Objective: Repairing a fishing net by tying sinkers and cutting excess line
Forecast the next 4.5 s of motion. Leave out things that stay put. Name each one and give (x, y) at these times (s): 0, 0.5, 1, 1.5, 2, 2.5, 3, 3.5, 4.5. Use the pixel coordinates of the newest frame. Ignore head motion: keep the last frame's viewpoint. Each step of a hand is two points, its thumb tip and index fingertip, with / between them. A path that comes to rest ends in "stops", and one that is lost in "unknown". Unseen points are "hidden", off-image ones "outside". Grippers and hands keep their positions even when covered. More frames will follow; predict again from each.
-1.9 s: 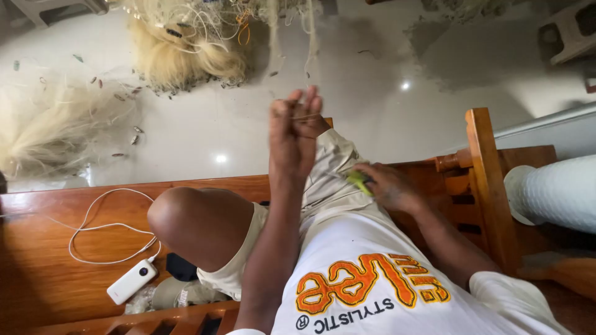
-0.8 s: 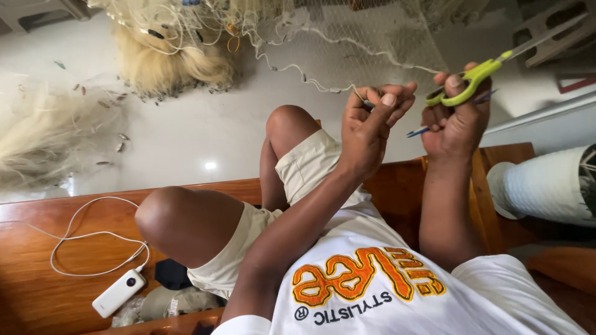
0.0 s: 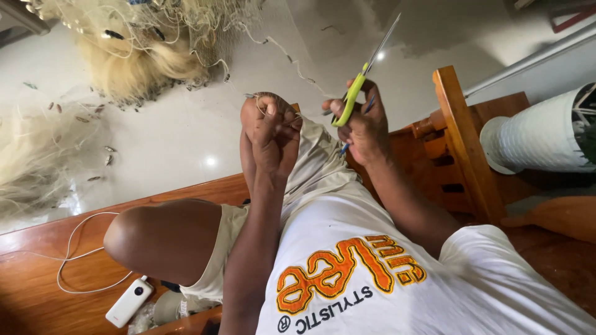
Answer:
green-handled scissors: (363, 73) (370, 69) (349, 70) (320, 90) (299, 107) (298, 109) (310, 102) (303, 106) (316, 138)
blue netting needle: (356, 128) (358, 124) (352, 110) (346, 112) (332, 121) (330, 122) (339, 119) (333, 120) (330, 139)
fishing net with sinkers: (265, 47) (269, 51) (235, 32) (198, 42) (208, 53) (209, 55) (218, 55) (211, 55) (199, 37)
left hand: (273, 107)/(272, 107) (249, 105)/(266, 99) (266, 88)/(272, 78) (225, 113)/(234, 109) (221, 122)/(229, 120) (227, 123)/(235, 121) (227, 117)/(241, 115) (227, 113)/(243, 111) (187, 114)/(199, 115)
right hand: (334, 102)/(351, 85) (339, 98)/(356, 81) (317, 102)/(336, 81) (317, 115)/(323, 72) (311, 121)/(299, 88) (315, 119)/(295, 87) (317, 119)/(312, 82) (323, 120)/(308, 88) (323, 149)/(312, 117)

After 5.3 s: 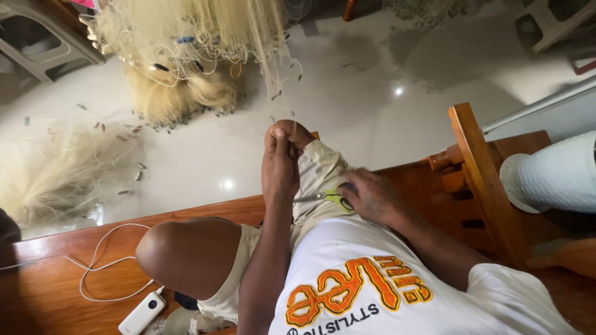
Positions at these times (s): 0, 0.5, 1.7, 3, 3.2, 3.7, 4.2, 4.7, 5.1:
blue netting needle: (342, 150) (336, 138) (422, 118) (365, 137) (355, 133) (340, 127) (343, 125) (299, 128) (310, 135)
fishing net with sinkers: (275, 56) (260, 53) (280, 72) (269, 78) (248, 73) (265, 70) (245, 66) (241, 76) (246, 82)
left hand: (277, 131)/(288, 136) (329, 157)/(306, 137) (323, 154)/(301, 168) (289, 170)/(280, 174) (258, 156)/(252, 165) (267, 147)/(274, 120) (260, 137)/(263, 136) (227, 152)/(241, 152) (266, 153)/(255, 164)
right hand: (341, 191)/(339, 176) (339, 128)/(325, 130) (442, 100)/(416, 95) (336, 146)/(333, 144) (323, 140)/(322, 138) (310, 131)/(309, 126) (313, 126)/(312, 123) (271, 132)/(271, 133) (284, 143)/(283, 142)

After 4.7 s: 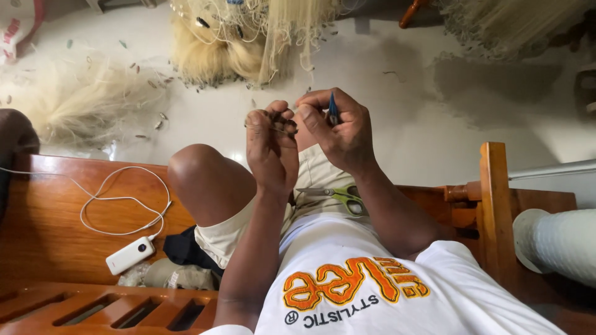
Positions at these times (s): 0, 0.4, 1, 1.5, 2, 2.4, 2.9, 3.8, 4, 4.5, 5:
blue netting needle: (332, 110) (341, 120) (341, 128) (342, 129) (308, 121) (301, 97) (287, 184) (318, 117) (315, 114) (343, 139) (323, 138)
fishing net with sinkers: (289, 42) (292, 50) (288, 57) (288, 58) (292, 51) (296, 46) (288, 46) (285, 44) (291, 47) (285, 48) (297, 44)
left hand: (253, 116)/(267, 120) (291, 128)/(277, 136) (293, 134)/(279, 143) (291, 131)/(273, 144) (292, 123)/(271, 134) (300, 118)/(281, 130) (287, 109)/(271, 124) (284, 117)/(266, 129) (292, 118)/(272, 131) (292, 119)/(271, 133) (295, 125)/(276, 138)
right hand: (303, 107)/(303, 107) (312, 122)/(312, 121) (311, 131)/(311, 130) (324, 131)/(311, 108) (314, 115)/(313, 105) (307, 104)/(298, 85) (295, 194)/(289, 180) (323, 119)/(328, 104) (312, 123)/(303, 110) (328, 141)/(317, 143) (312, 134)/(321, 157)

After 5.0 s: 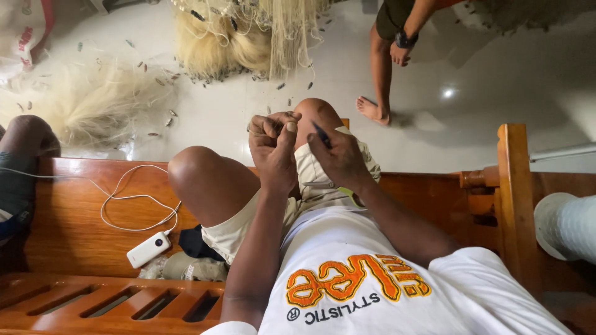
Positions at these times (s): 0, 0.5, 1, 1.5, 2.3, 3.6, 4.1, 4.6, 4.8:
blue netting needle: (322, 135) (335, 195) (313, 160) (290, 125) (286, 122) (315, 168) (306, 119) (304, 130) (295, 143)
fishing net with sinkers: (289, 39) (270, 43) (279, 43) (273, 42) (270, 42) (284, 49) (275, 52) (285, 53) (286, 51)
left hand: (292, 124)/(273, 137) (283, 131)/(263, 137) (258, 125)/(259, 134) (261, 130)/(261, 139) (264, 126)/(266, 132) (283, 117)/(263, 137) (264, 131)/(268, 137) (267, 129)/(274, 134) (259, 118)/(276, 135)
right hand: (310, 131)/(320, 154) (341, 198)/(318, 194) (331, 157)/(320, 154) (300, 124)/(290, 119) (290, 133)/(284, 109) (296, 171)/(294, 167) (308, 112)/(299, 96) (307, 117)/(305, 112) (295, 152)/(292, 131)

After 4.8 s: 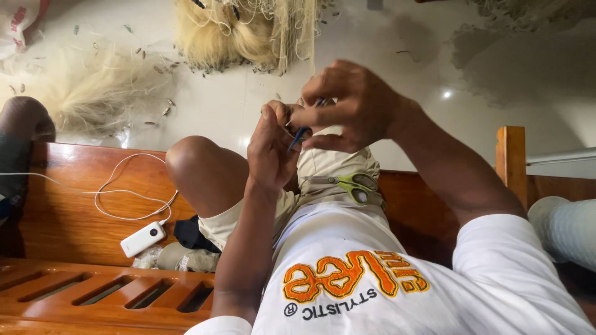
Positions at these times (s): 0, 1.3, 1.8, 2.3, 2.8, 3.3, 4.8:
blue netting needle: (301, 133) (292, 103) (294, 124) (325, 143) (310, 93) (319, 156) (300, 126)
fishing net with sinkers: (294, 37) (283, 45) (285, 46) (282, 50) (293, 51) (288, 51) (300, 49)
left hand: (264, 107)/(281, 124) (267, 113)/(273, 122) (294, 125)/(275, 130) (299, 128)/(277, 134) (305, 130)/(284, 136) (311, 131)/(282, 134) (297, 116)/(294, 125)
right hand: (300, 143)/(298, 121) (299, 92)/(301, 96) (293, 121)/(286, 114) (318, 150)/(326, 151) (293, 106)/(288, 112) (307, 170)/(301, 155) (304, 126)/(298, 111)

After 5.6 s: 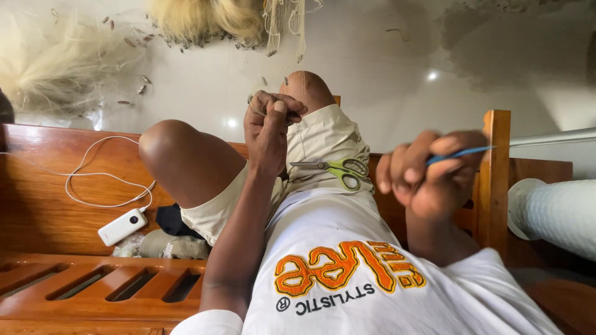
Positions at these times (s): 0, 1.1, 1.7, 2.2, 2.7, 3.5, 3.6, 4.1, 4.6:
blue netting needle: (454, 154) (305, 101) (310, 97) (316, 140) (392, 116) (371, 111) (344, 144) (323, 125) (317, 125)
fishing net with sinkers: (286, 28) (281, 26) (285, 23) (296, 21) (291, 33) (291, 23) (292, 21) (306, 19) (291, 15)
left hand: (279, 104)/(279, 113) (271, 100)/(279, 109) (278, 104)/(285, 114) (295, 96)/(298, 102) (293, 100)/(292, 111) (320, 110)/(291, 114) (327, 113)/(295, 113) (318, 125)/(313, 113) (277, 100)/(288, 101)
right hand: (450, 166)/(439, 150) (316, 86)/(306, 88) (310, 97)/(315, 87) (312, 161)/(311, 162) (390, 130)/(387, 117) (362, 129)/(343, 125) (355, 158)/(324, 152) (330, 127)/(322, 120) (357, 160)/(353, 145)

